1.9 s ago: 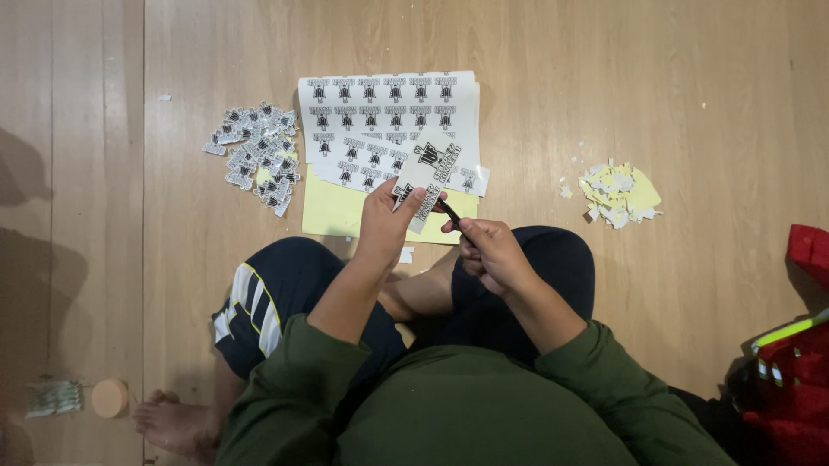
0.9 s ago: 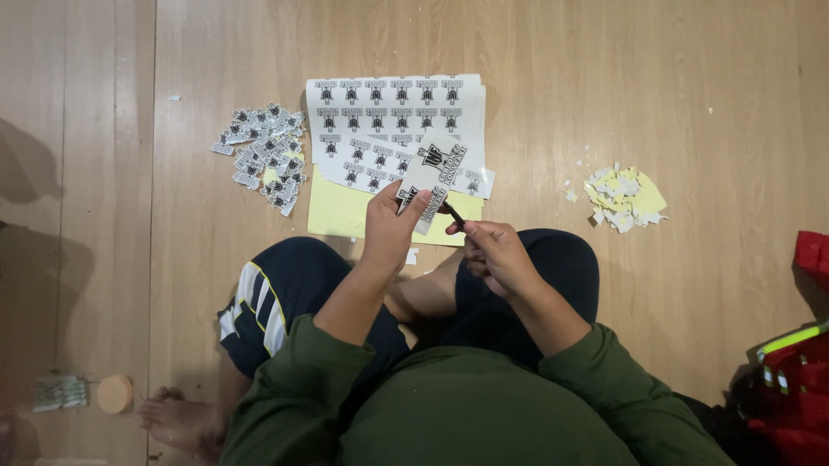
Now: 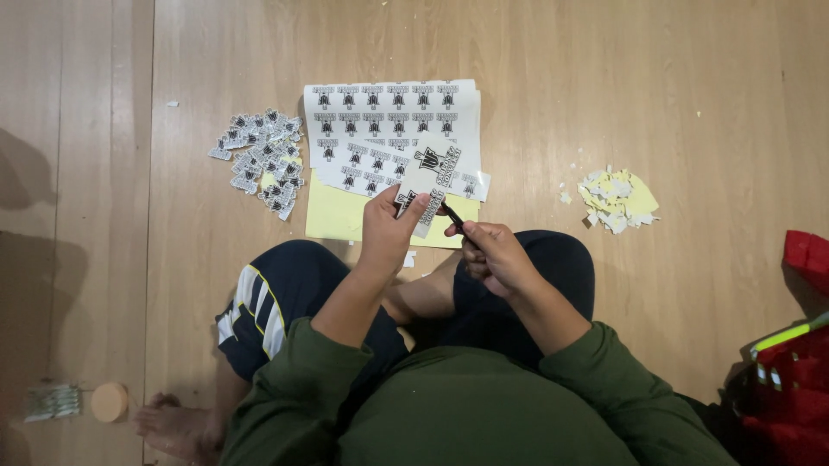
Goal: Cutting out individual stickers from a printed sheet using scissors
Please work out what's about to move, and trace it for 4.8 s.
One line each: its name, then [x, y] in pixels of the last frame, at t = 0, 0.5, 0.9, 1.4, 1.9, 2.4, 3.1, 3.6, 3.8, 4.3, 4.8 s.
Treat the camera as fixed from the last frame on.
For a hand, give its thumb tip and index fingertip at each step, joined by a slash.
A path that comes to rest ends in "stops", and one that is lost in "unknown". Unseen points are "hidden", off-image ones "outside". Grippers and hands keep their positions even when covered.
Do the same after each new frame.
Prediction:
small white strip with two printed stickers: [427, 184] [429, 185] [430, 185] [428, 185] [429, 189] [429, 190] [435, 199] [434, 200] [436, 203] [434, 207] [442, 215]
black thread snips: [457, 221] [459, 222] [459, 223] [458, 223] [461, 225] [461, 225] [466, 224] [463, 224] [465, 221] [466, 218] [455, 204]
left hand: [433, 190]/[425, 205] [435, 192]/[428, 207] [434, 191]/[427, 206] [434, 191]/[427, 203] [437, 192]/[432, 202] [435, 194]/[429, 204] [447, 207]/[438, 222] [440, 212]/[435, 224] [446, 219]/[442, 222] [442, 210]/[439, 214] [456, 218]/[444, 218]
right hand: [467, 218]/[460, 241] [468, 218]/[458, 241] [468, 218]/[467, 244] [470, 220]/[458, 239] [470, 223]/[455, 240] [470, 224]/[457, 240] [476, 217]/[465, 238] [475, 218]/[470, 244] [476, 219]/[474, 241] stops

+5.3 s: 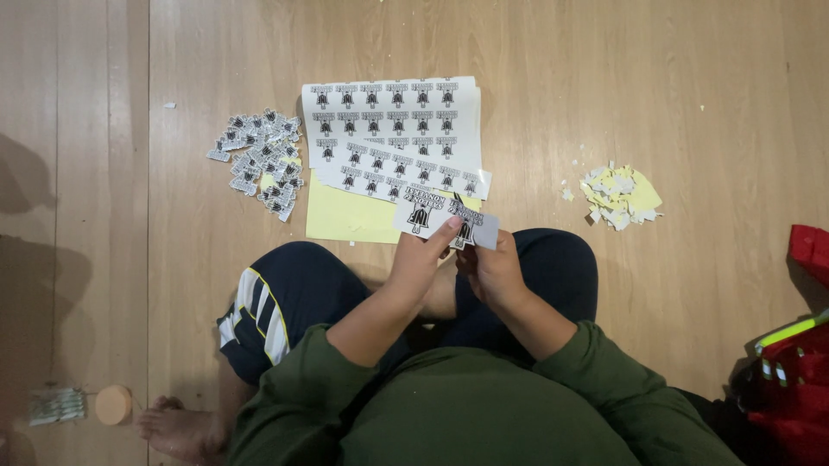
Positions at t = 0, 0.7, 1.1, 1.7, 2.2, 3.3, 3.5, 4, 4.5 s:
small white strip with two printed stickers: [446, 217] [445, 211] [437, 198] [434, 175] [432, 175] [435, 177] stops
black thread snips: [459, 203] [498, 204] [467, 223] [458, 212] stops
left hand: [461, 219]/[452, 223] [458, 223]/[439, 212] [444, 202]/[436, 199] [437, 180]/[418, 196] [428, 181]/[415, 195] [438, 182]/[419, 196] stops
right hand: [470, 221]/[465, 244] [512, 198]/[482, 198] [454, 229]/[454, 228] [463, 215]/[454, 220] [466, 213]/[457, 227] [468, 210]/[470, 233] [468, 211]/[464, 231] [467, 212]/[469, 241] [469, 210]/[474, 240]

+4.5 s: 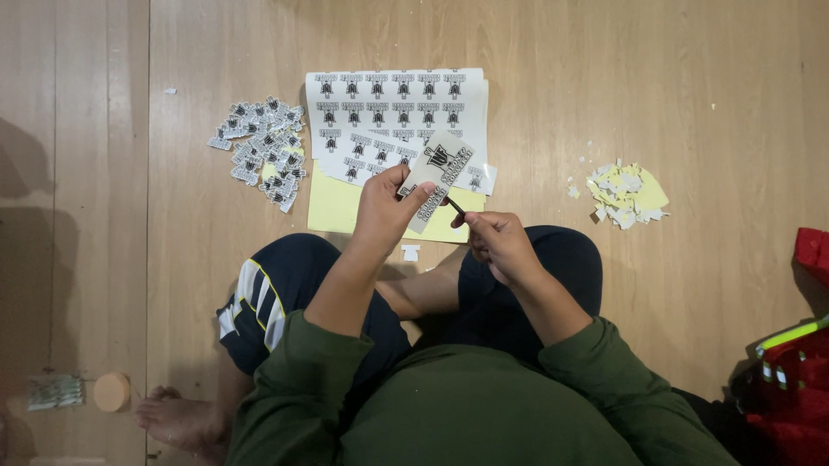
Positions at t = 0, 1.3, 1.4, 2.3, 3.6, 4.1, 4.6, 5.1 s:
small white strip with two printed stickers: [435, 180] [428, 186] [428, 186] [424, 185] [435, 196] [435, 198] [442, 202] [426, 196]
left hand: [435, 183]/[418, 197] [429, 187]/[417, 194] [430, 186]/[416, 194] [426, 184]/[417, 189] [440, 194]/[429, 199] [438, 195]/[430, 199] [443, 206]/[435, 212] [437, 204]/[427, 210]
right hand: [468, 209]/[473, 238] [462, 217]/[453, 218] [462, 218]/[453, 220] [466, 219]/[452, 218] [469, 205]/[471, 239] stops

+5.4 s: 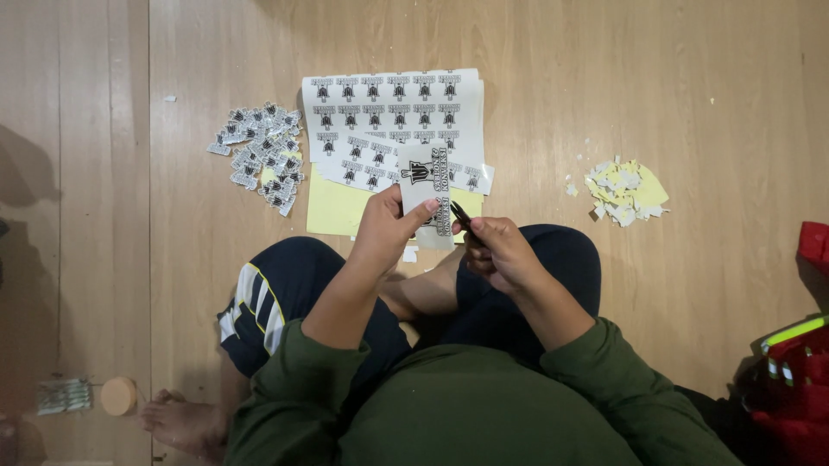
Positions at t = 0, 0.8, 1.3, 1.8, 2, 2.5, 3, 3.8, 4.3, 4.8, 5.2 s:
small white strip with two printed stickers: [426, 197] [426, 200] [442, 207] [447, 214] [450, 213] [451, 208] [457, 214] [457, 215] [450, 211] [453, 196] [445, 191]
black thread snips: [465, 223] [464, 223] [471, 216] [460, 202] [463, 201] [504, 192] [499, 191] [496, 191] [490, 195] [490, 201] [483, 213]
left hand: [443, 200]/[431, 207] [441, 203]/[431, 209] [450, 209]/[443, 216] [460, 217]/[451, 222] [461, 217]/[453, 225] [469, 214]/[453, 213] [472, 223]/[453, 210] [472, 224]/[454, 211] [467, 217]/[454, 211] [467, 209]/[450, 222] [457, 201]/[442, 215]
right hand: [474, 213]/[471, 241] [472, 216]/[473, 247] [476, 211]/[476, 235] [466, 226]/[468, 232] [470, 223]/[471, 242] [512, 197]/[491, 196] [481, 204]/[479, 205] [481, 210]/[481, 211] [472, 215]/[481, 218] [469, 215]/[479, 222] [493, 204]/[468, 215]

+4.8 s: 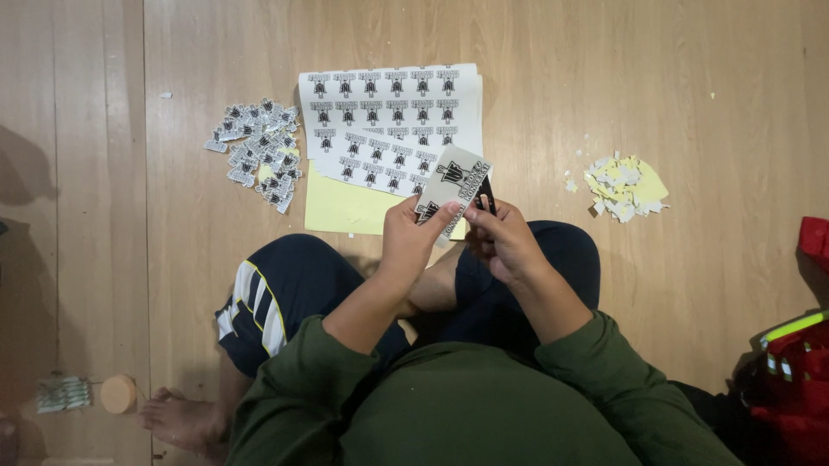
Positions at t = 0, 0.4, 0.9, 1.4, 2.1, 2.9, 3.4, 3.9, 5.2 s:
small white strip with two printed stickers: [451, 193] [443, 189] [445, 192] [442, 194] [438, 194] [448, 198] [450, 193] [443, 202] [423, 193]
black thread snips: [487, 198] [480, 211] [486, 194] [471, 195] [473, 193] [484, 191] [487, 186] [483, 190] [458, 208]
left hand: [465, 206]/[447, 220] [455, 199]/[439, 212] [456, 201]/[440, 213] [450, 203]/[443, 212] [450, 200]/[438, 213] [454, 204]/[440, 217] [457, 210]/[446, 208] [457, 208]/[447, 210] [440, 198]/[429, 195]
right hand: [467, 212]/[477, 219] [490, 201]/[465, 212] [461, 204]/[465, 203] [452, 206]/[457, 208] [455, 202]/[456, 207] [462, 198]/[463, 203] [468, 194]/[474, 202] [460, 199]/[464, 200] [468, 211]/[452, 222]

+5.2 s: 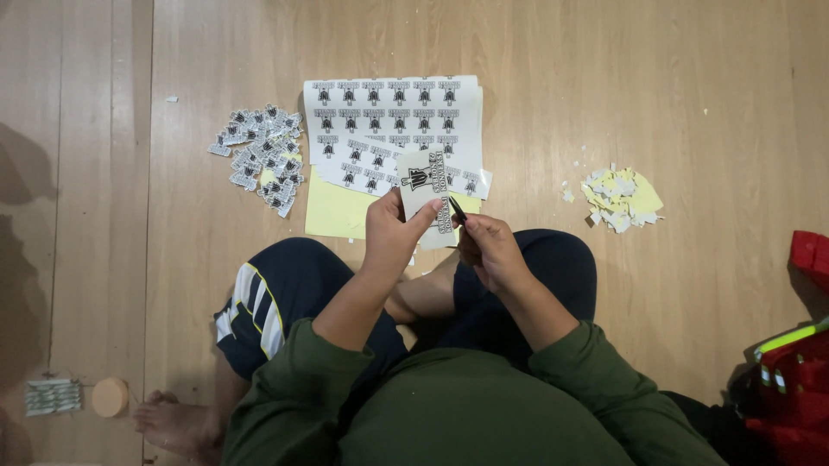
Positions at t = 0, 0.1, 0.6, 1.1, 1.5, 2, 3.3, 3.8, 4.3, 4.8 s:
right hand: [469, 218]/[453, 229] [469, 217]/[453, 229] [466, 218]/[448, 216] [467, 215]/[467, 241] [468, 217]/[475, 242] [467, 218]/[472, 245] stops

